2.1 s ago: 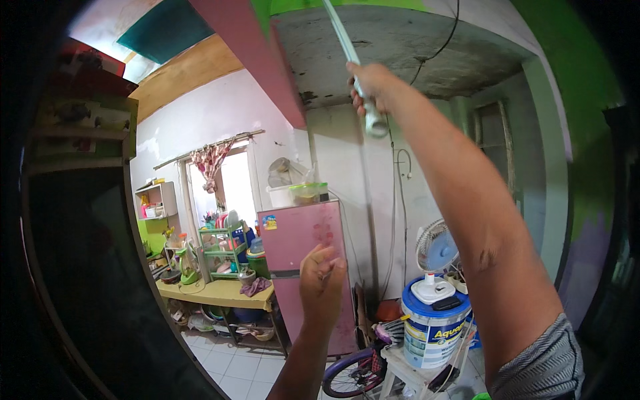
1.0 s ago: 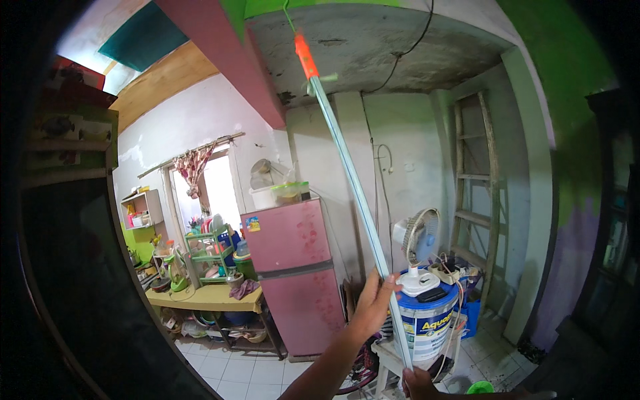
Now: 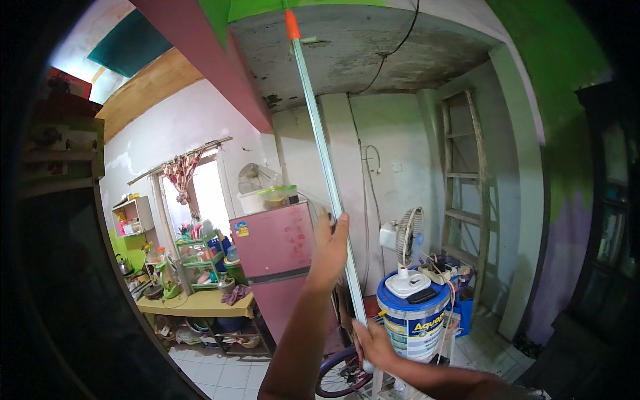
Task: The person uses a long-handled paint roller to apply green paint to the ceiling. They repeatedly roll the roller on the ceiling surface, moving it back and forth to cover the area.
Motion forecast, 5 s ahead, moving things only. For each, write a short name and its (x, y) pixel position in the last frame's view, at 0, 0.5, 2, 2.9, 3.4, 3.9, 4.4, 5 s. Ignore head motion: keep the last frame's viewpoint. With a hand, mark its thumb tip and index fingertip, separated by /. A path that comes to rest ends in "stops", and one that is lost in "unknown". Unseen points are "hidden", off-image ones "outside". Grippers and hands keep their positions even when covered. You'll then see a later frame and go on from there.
long-handled paint roller with orange grip: (323, 150) (303, 51) (357, 172) (343, 181) (310, 160) (318, 190) (302, 178) (295, 175)
left hand: (342, 218)/(327, 207) (314, 239)/(306, 227) (391, 274)/(393, 275) (387, 293)/(386, 284) (332, 212)/(333, 203) (364, 302)/(364, 287) (333, 255)/(332, 241) (323, 256)/(327, 244)
right hand: (355, 324)/(358, 337) (323, 117)/(325, 143) (412, 382)/(411, 387) (405, 388)/(402, 390) (367, 345)/(368, 350) (391, 391)/(390, 388) (368, 369)/(369, 371) (360, 378)/(359, 381)

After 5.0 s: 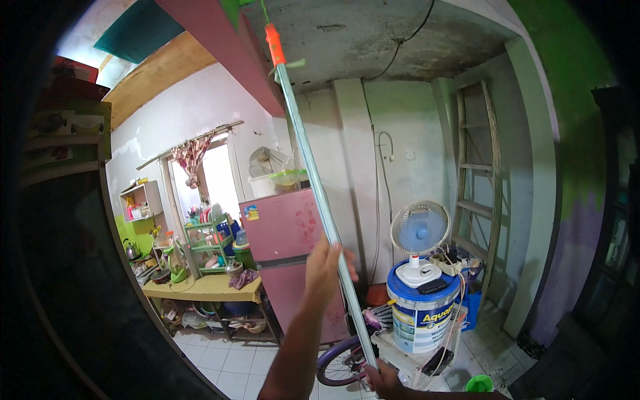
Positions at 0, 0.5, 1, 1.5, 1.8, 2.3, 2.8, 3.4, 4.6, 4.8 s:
long-handled paint roller with orange grip: (308, 158) (303, 69) (302, 10) (342, 107) (360, 144) (402, 152) (376, 119) (349, 8) (411, 165) (423, 160)
left hand: (336, 242)/(340, 230) (322, 228)/(315, 209) (311, 246)/(305, 235) (358, 246)/(361, 242) (405, 240)/(414, 236) (455, 271)/(463, 278) (402, 217)/(390, 212) (326, 260)/(325, 252) (456, 291)/(458, 285) (476, 296)/(476, 290)
right hand: (367, 369)/(366, 372) (334, 189)/(343, 197) (311, 33)/(317, 48) (400, 279)/(399, 273) (435, 371)/(433, 369) (461, 391)/(459, 387) (416, 321)/(413, 325) (368, 62)/(370, 79) (450, 387)/(447, 386) (457, 393)/(452, 399)

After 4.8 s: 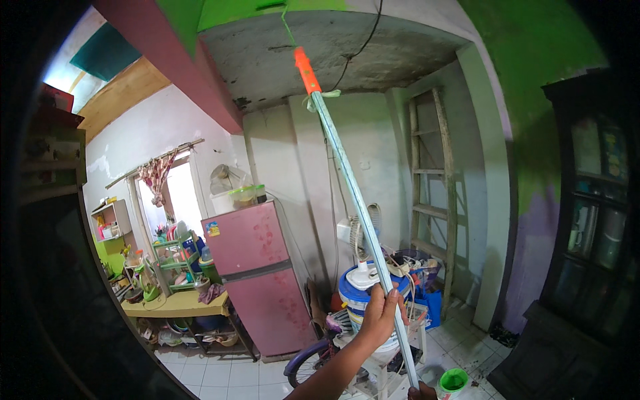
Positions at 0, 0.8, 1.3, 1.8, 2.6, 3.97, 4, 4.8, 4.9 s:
long-handled paint roller with orange grip: (348, 173) (349, 128) (320, 48) (295, 19) (299, 13) (355, 141) (358, 142) (347, 166) (350, 181)
left hand: (395, 291)/(397, 286) (374, 281)/(369, 274) (323, 290)/(327, 287) (299, 275)/(306, 273) (284, 275)/(289, 275) (359, 284)/(364, 284) (364, 280)/(371, 281) (381, 267)/(382, 256) (386, 290)/(386, 279)
right hand: (411, 386)/(408, 392) (393, 296)/(396, 302) (346, 120)/(354, 140) (314, 54)/(322, 73) (312, 35)/(322, 52) (400, 310)/(402, 317) (403, 326)/(404, 331) (397, 362)/(399, 365) (400, 375)/(400, 378)

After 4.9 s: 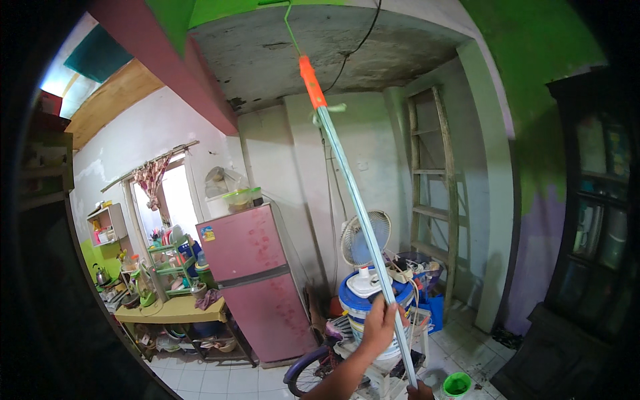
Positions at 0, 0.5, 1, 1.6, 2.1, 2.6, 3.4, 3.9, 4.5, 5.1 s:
long-handled paint roller with orange grip: (352, 185) (351, 189) (341, 190) (341, 200) (338, 203) (327, 194) (317, 201) (310, 212) (267, 200) (254, 210)
left hand: (394, 305)/(394, 291) (393, 307)/(392, 293) (385, 307)/(384, 294) (385, 320)/(385, 307) (383, 317)/(383, 308) (374, 307)/(376, 297) (372, 310)/(371, 296) (367, 321)/(369, 312) (307, 298)/(310, 287) (298, 317)/(304, 308)
right hand: (406, 386)/(406, 390) (406, 389)/(405, 386) (399, 389)/(402, 389) (399, 395)/(400, 395) (396, 393)/(400, 393) (390, 385)/(393, 387) (397, 387)/(400, 384) (389, 394)/(395, 395) (343, 389)/(350, 386) (337, 399)/(343, 397)

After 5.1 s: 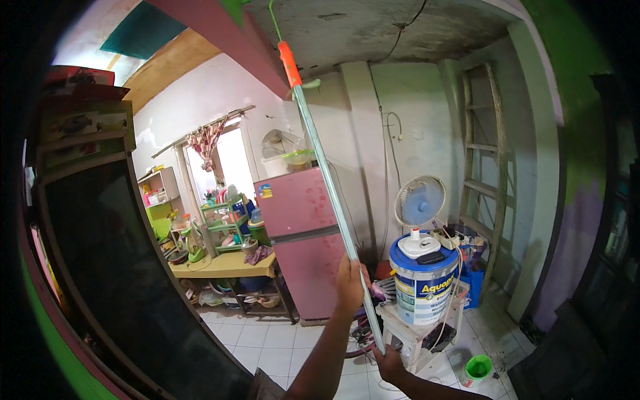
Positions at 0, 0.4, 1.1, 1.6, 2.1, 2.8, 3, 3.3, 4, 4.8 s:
long-handled paint roller with orange grip: (322, 162) (319, 152) (325, 169) (318, 167) (303, 105) (324, 50) (335, 102) (352, 140) (395, 147) (394, 160)
left hand: (355, 261)/(361, 254) (351, 242)/(357, 236) (361, 268)/(364, 259) (352, 260)/(357, 255) (298, 176)/(291, 170) (320, 199)/(326, 196) (332, 205)/(337, 204) (375, 213)/(383, 214) (428, 228)/(431, 223) (426, 231)/(427, 227)
right hand: (374, 350)/(379, 350) (374, 337)/(380, 337) (383, 352)/(388, 350) (373, 354)/(379, 353) (343, 252)/(346, 257) (357, 130)/(363, 148) (385, 238)/(388, 245) (417, 340)/(418, 341) (435, 372)/(437, 374) (432, 365)/(429, 370)

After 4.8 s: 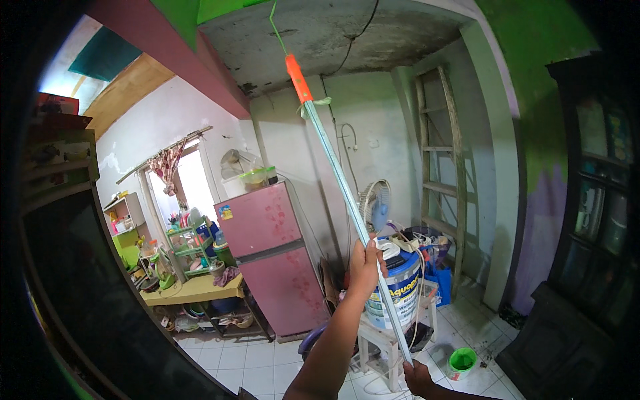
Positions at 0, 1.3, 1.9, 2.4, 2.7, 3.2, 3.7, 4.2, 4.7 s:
long-handled paint roller with orange grip: (338, 172) (368, 142) (387, 149) (383, 172) (358, 260) (394, 348) (442, 386) (505, 391) (552, 365)
left hand: (371, 238)/(374, 234) (397, 203)/(399, 202) (418, 205)/(414, 191) (401, 197)/(406, 190) (354, 222)/(362, 221) (425, 361)/(426, 358) (445, 393)/(446, 394) outside outside
right hand: (404, 365)/(404, 370) (417, 344)/(418, 350) (442, 347)/(445, 353) (449, 363)/(451, 365) (466, 389)/(477, 389) (431, 384)/(438, 379) (480, 393)/(492, 388) (543, 383)/(549, 377) (582, 358)/(587, 351)

